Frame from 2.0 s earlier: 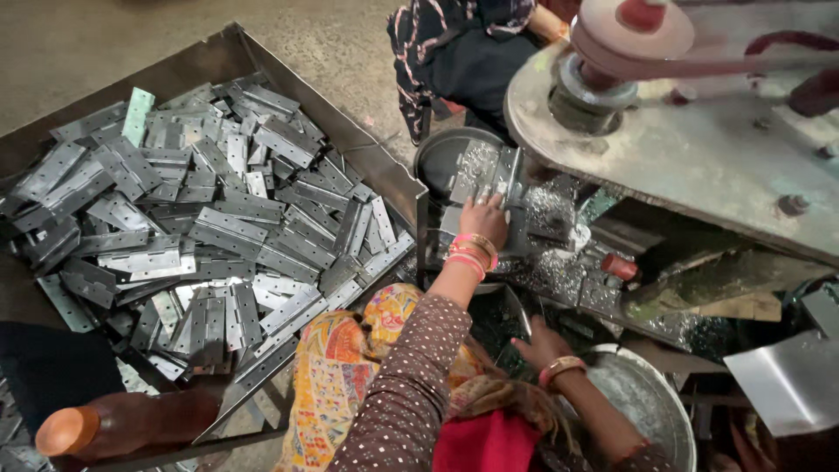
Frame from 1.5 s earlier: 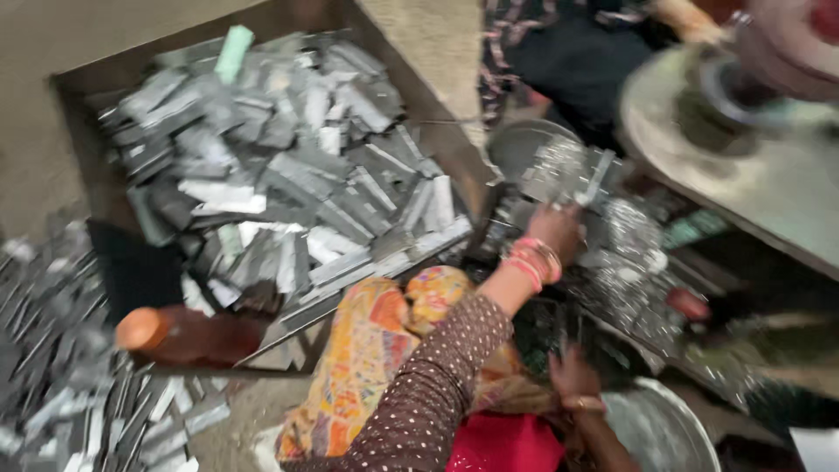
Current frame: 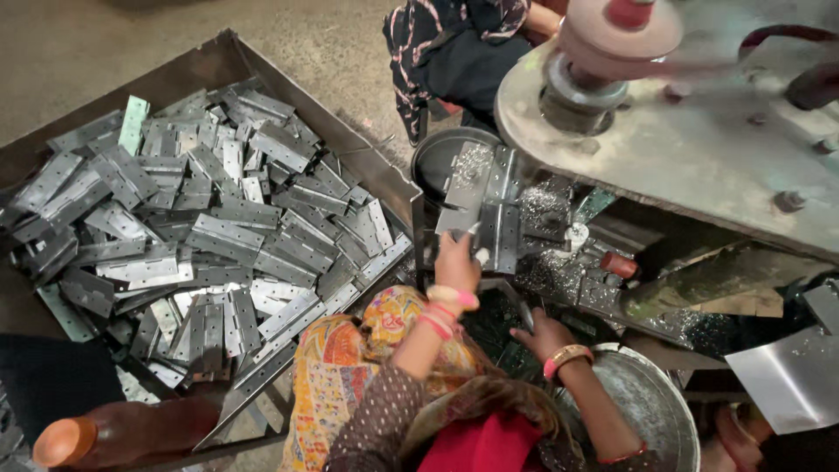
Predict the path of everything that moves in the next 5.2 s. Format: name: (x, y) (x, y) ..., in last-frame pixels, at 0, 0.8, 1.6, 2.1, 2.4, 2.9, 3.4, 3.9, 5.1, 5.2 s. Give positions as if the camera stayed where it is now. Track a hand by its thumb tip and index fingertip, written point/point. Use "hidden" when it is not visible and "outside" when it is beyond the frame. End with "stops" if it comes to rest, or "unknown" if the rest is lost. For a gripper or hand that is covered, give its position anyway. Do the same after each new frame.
bent metal lever handle: (524, 312) (518, 328) (516, 329) (518, 330) (526, 315) (518, 328) (532, 318) (525, 308) (524, 308) (518, 329)
steel hinge: (496, 236) (499, 220) (498, 209) (501, 190) (502, 187) (501, 181) (501, 253) (494, 214) (500, 210) (500, 204)
left hand: (471, 257)/(473, 229) (501, 259)/(493, 247) (494, 243)/(491, 240) (505, 233)/(502, 221) (501, 234)/(500, 226) (496, 216)/(495, 209) (497, 276)/(497, 264) (501, 242)/(499, 225) (498, 236)/(494, 232) (500, 229)/(494, 223)
right hand: (512, 331)/(535, 323) (512, 338)/(523, 329) (504, 343)/(521, 335) (511, 344)/(528, 333) (516, 339)/(537, 327) (509, 342)/(527, 330) (536, 304)/(558, 291) (519, 316)/(549, 295) (514, 332)/(535, 324) (516, 337)/(531, 332)

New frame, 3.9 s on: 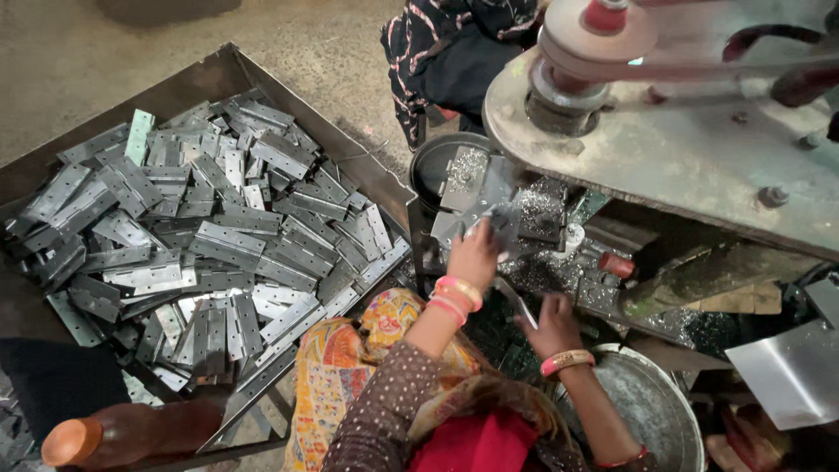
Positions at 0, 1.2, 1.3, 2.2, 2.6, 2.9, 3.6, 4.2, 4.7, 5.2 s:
bent metal lever handle: (523, 309) (523, 309) (517, 331) (517, 329) (519, 330) (525, 312) (528, 325) (546, 315) (527, 310) (522, 309)
steel hinge: (488, 216) (495, 213) (495, 206) (493, 192) (495, 182) (495, 184) (500, 178) stops
steel hinge: (374, 232) (374, 232) (374, 232) (374, 232) (374, 232) (374, 232) (374, 232) (363, 229) (391, 243) (492, 240)
left hand: (496, 243)/(494, 227) (494, 238)/(490, 234) (496, 231)/(491, 225) (499, 241)/(495, 232) (500, 225)/(498, 221) (500, 224)/(495, 223) (494, 234)/(492, 231) (382, 226)/(378, 225) (382, 254)/(368, 232) (496, 284)/(483, 263)
right hand: (517, 317)/(547, 296) (514, 333)/(534, 325) (515, 338)/(531, 334) (511, 346)/(528, 336) (512, 340)/(523, 327) (518, 336)/(539, 327) (516, 342)/(534, 333) (542, 339)/(564, 328) (520, 336)/(543, 325) (510, 330)/(535, 321)

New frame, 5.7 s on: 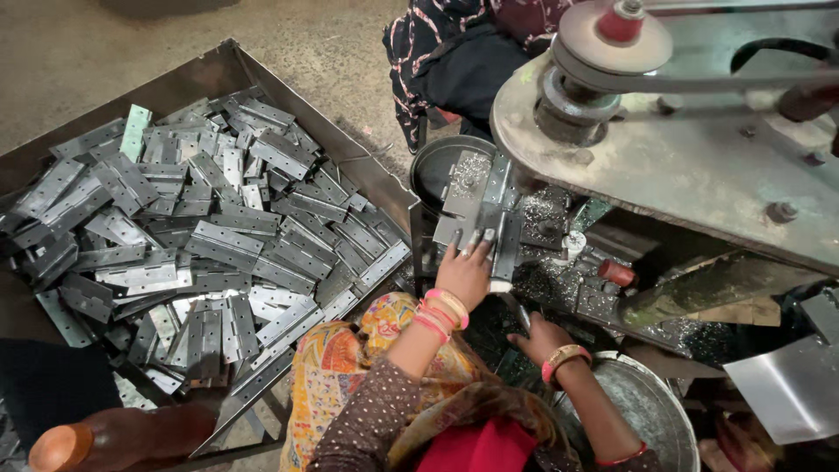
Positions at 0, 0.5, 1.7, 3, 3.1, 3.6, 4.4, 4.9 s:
bent metal lever handle: (522, 315) (518, 332) (514, 336) (514, 339) (513, 337) (523, 317) stops
steel hinge: (497, 244) (496, 228) (498, 207) (500, 188) (497, 190) (495, 260) (501, 267) (491, 237)
left hand: (486, 272)/(485, 263) (490, 253)/(488, 249) (504, 237)/(491, 230) (502, 225)/(491, 223) (503, 224)/(491, 222) (493, 300)/(492, 291) (485, 275)/(487, 261) (483, 272)/(476, 257)
right hand: (510, 337)/(533, 324) (513, 344)/(532, 338) (511, 345)/(527, 338) (507, 355)/(525, 347) (503, 354)/(524, 346) (508, 328)/(528, 317) stops

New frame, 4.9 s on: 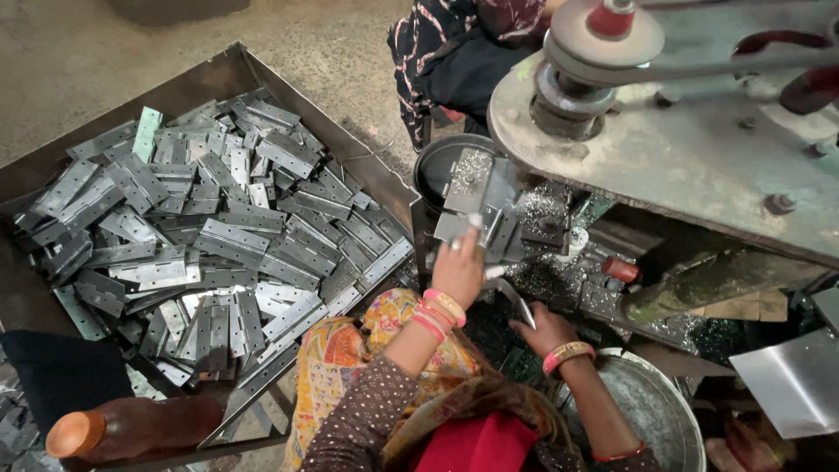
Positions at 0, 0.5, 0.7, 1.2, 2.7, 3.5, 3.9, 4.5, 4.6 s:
bent metal lever handle: (523, 309) (524, 315) (524, 312) (519, 327) (517, 333) (553, 311) (557, 315) (527, 312) (524, 310)
steel hinge: (493, 233) (502, 229) (501, 223) (499, 219) (503, 184) stops
steel hinge: (311, 233) (311, 233) (311, 233) (311, 233) (311, 233) (311, 233) (309, 235) (435, 237) (458, 238)
left hand: (484, 268)/(477, 253) (505, 265)/(494, 246) (501, 263)/(494, 247) (490, 258)/(490, 249) (498, 225)/(498, 219) (331, 251)/(302, 219) (329, 246)/(311, 223) (427, 282)/(435, 268) (460, 282)/(466, 270)
right hand: (511, 323)/(530, 312) (513, 333)/(532, 317) (513, 338)/(535, 322) (511, 342)/(531, 329) (515, 345)/(531, 339) (540, 329)/(564, 307) (546, 337)/(570, 322) (516, 333)/(540, 322) (514, 332)/(538, 322)

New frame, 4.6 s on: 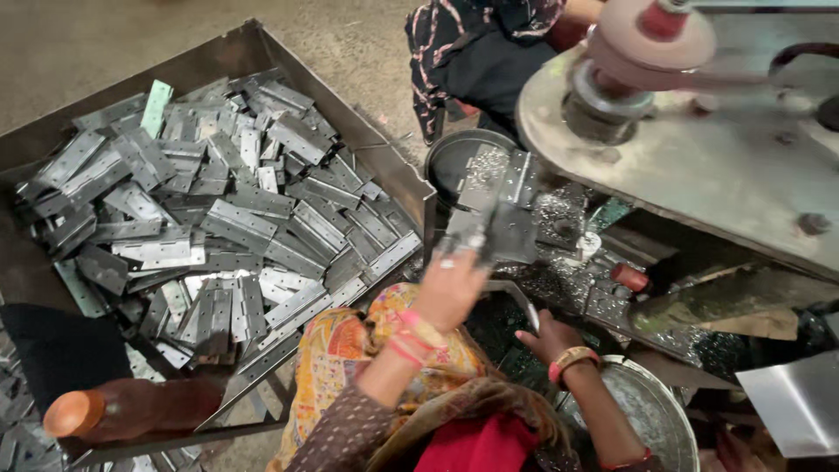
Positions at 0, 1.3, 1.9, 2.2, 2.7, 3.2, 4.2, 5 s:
bent metal lever handle: (530, 312) (533, 309) (528, 319) (522, 333) (522, 333) (531, 312) (529, 310) (536, 316)
steel hinge: (472, 236) (512, 218) (515, 207) (516, 195) (517, 186) (509, 215) (485, 222) (514, 230)
left hand: (471, 281)/(478, 269) (506, 255)/(503, 248) (512, 247)/(508, 234) (515, 238)/(512, 225) (510, 221)/(508, 220) (508, 264)/(505, 255) (480, 240)/(472, 212) (515, 262)/(506, 246)
right hand: (518, 334)/(543, 324) (519, 336)/(543, 322) (517, 340)/(540, 325) (513, 349)/(533, 334) (514, 347)/(535, 339) (524, 319)/(549, 303) (526, 318)/(544, 299) (526, 322)/(543, 308)

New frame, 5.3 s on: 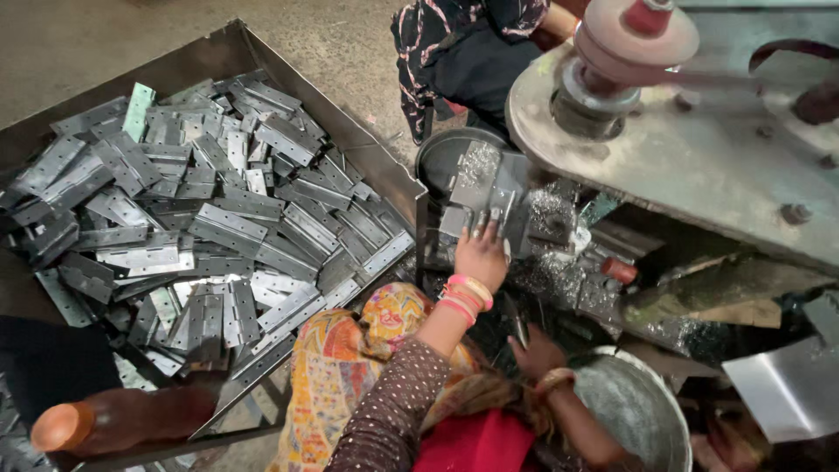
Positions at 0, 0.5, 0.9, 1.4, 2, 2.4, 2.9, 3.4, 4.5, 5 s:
bent metal lever handle: (519, 328) (524, 315) (524, 322) (514, 331) (517, 329) (524, 317) (535, 321) (554, 312) (526, 311) (518, 323)
steel hinge: (506, 220) (504, 220) (504, 215) (504, 208) (506, 195) (508, 183) (510, 175) stops
steel hinge: (228, 229) (228, 229) (228, 229) (228, 229) (228, 229) (228, 229) (228, 229) (235, 229) (495, 227) (501, 221)
left hand: (505, 250)/(498, 238) (499, 258)/(492, 246) (497, 245)/(497, 233) (495, 247)/(491, 236) (503, 242)/(502, 232) (503, 228)/(500, 210) (481, 248)/(481, 236) (302, 253)/(303, 245) (491, 257)/(482, 238) (500, 246)/(495, 235)
right hand: (508, 341)/(526, 336) (517, 334)/(536, 320) (515, 333)/(533, 323) (509, 344)/(528, 330) (506, 343)/(522, 336) (513, 332)/(531, 325) (519, 335)/(543, 316) (543, 323)/(551, 322) (521, 319)/(530, 316) (514, 334)/(529, 333)

